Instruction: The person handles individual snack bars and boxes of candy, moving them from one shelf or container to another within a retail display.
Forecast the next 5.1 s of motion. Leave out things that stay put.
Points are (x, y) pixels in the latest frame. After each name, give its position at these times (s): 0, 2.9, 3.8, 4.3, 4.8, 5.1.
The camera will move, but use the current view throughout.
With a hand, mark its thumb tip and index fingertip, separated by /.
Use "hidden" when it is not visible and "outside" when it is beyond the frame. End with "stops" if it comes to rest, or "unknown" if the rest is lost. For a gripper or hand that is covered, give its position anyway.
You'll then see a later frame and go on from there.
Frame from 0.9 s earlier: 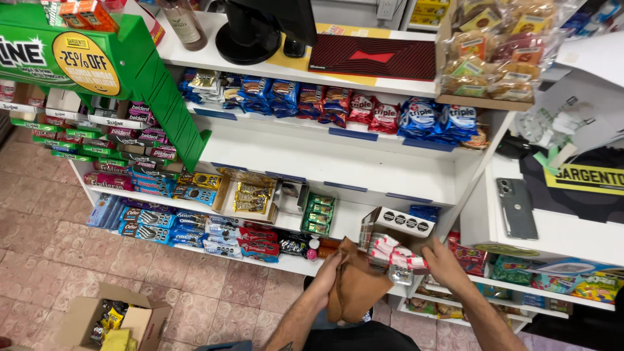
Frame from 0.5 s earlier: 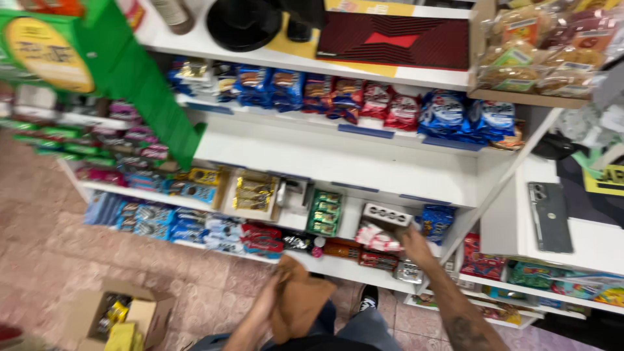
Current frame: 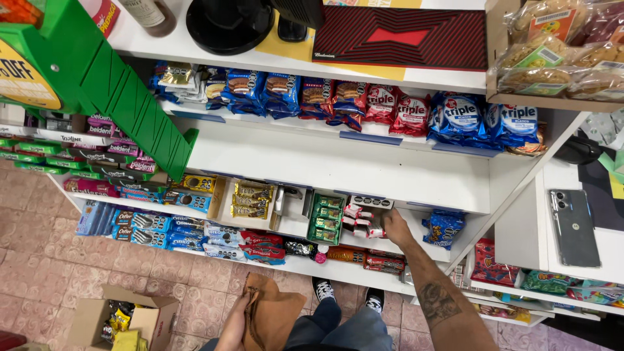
orange-brown cleaning cloth: (270, 314) (325, 300) (399, 337) outside outside outside
left hand: (250, 299)/(258, 296) outside/(366, 344) (380, 333)/outside outside/(407, 341) outside/(304, 346) outside
right hand: (387, 220)/(385, 222) outside unknown

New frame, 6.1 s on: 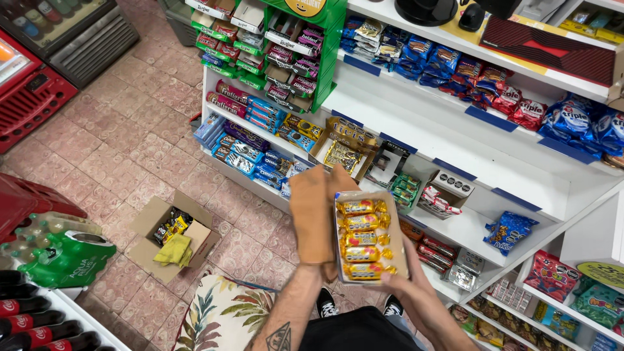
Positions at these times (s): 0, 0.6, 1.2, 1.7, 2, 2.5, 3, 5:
orange-brown cleaning cloth: (314, 216) (349, 252) (320, 233) (329, 260) (320, 260) (353, 296) (342, 277) (343, 259)
blue box of gold-wrapped snack bars: (369, 237) (394, 225) (379, 264) (378, 259) (363, 249) (376, 236) (390, 240) (388, 258)
left hand: (337, 177)/(326, 190) (401, 243)/(376, 204) (364, 241)/(369, 196) (348, 229)/(367, 240) (339, 220)/(378, 221) (395, 241)/(371, 226) (373, 266)/(380, 241) (415, 268)/(379, 204)
right hand: (385, 278)/(399, 235) (421, 222)/(423, 212) (403, 256)/(405, 252) (405, 246)/(390, 238) (395, 247)/(410, 217) (407, 249)/(403, 230) (423, 254)/(429, 230) (392, 254)/(396, 247)

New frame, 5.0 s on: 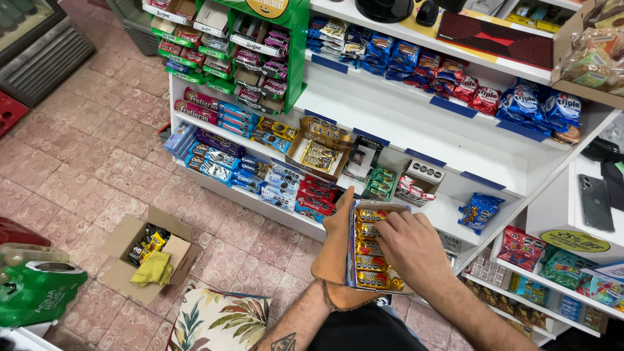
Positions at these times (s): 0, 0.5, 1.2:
blue box of gold-wrapped snack bars: (376, 248) (371, 237) (400, 224)
left hand: (403, 253)/(362, 196) (342, 199)/(351, 195) (350, 221)/(347, 207)
right hand: (379, 244)/(382, 237) (394, 248)/(396, 228) (430, 235)/(419, 221)

